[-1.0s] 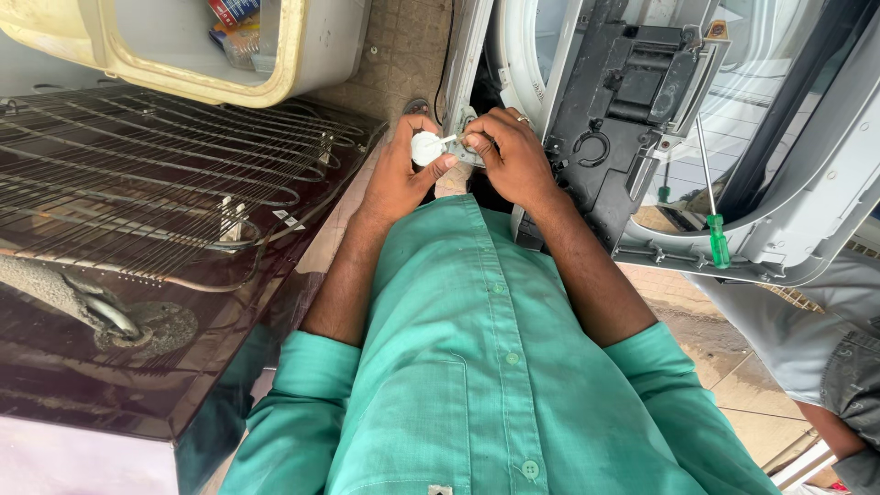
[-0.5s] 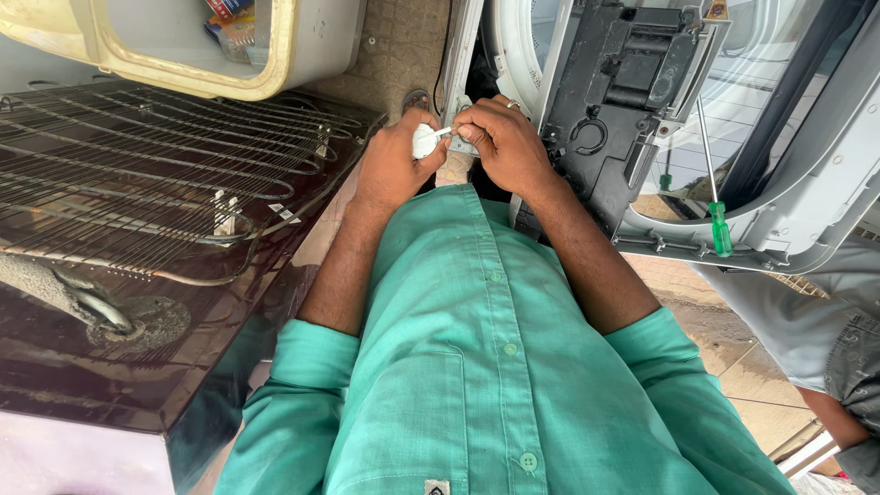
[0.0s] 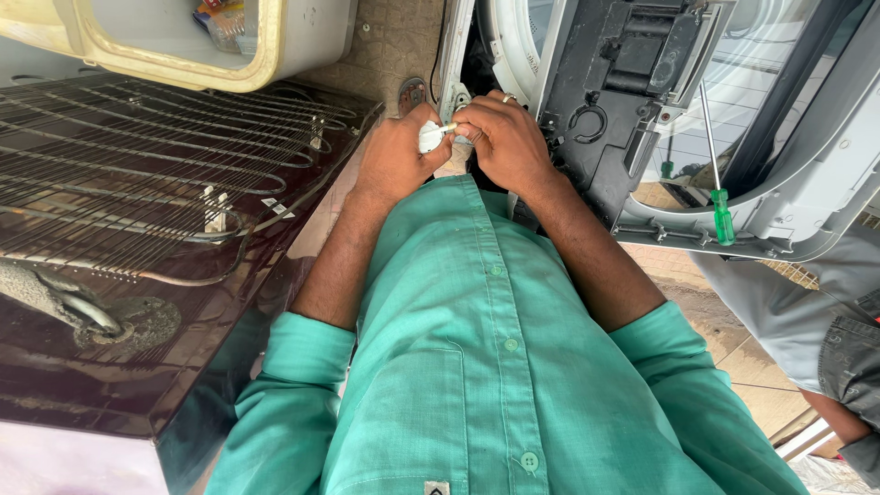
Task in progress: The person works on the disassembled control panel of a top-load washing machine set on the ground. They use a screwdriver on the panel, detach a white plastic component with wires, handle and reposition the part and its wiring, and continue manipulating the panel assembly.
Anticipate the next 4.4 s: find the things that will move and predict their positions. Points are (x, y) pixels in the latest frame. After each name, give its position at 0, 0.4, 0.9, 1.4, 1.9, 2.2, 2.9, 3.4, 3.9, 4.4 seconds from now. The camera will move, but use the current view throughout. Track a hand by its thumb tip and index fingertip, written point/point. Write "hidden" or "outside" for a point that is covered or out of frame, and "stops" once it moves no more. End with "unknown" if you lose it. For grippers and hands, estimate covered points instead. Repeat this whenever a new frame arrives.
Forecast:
white round plastic sensor with attached tube: (430, 136) (428, 133) (382, 174) (378, 173) (375, 171) (381, 175) (414, 164) (420, 153) (434, 158) (427, 192)
left hand: (451, 139)/(433, 125) (450, 143)/(433, 123) (407, 168)/(400, 165) (397, 167)/(400, 159) (393, 173)/(391, 161) (402, 175)/(398, 165) (418, 156)/(426, 146) (424, 153)/(431, 135) (432, 164)/(447, 142) (428, 202)/(444, 177)
right hand: (457, 127)/(459, 126) (469, 141)/(461, 117) (542, 143)/(536, 116) (524, 158)/(520, 133) (520, 172)/(518, 148) (493, 193)/(489, 165) (444, 154)/(447, 151) (447, 155)/(456, 153) (452, 167)/(454, 171) (524, 190)/(517, 169)

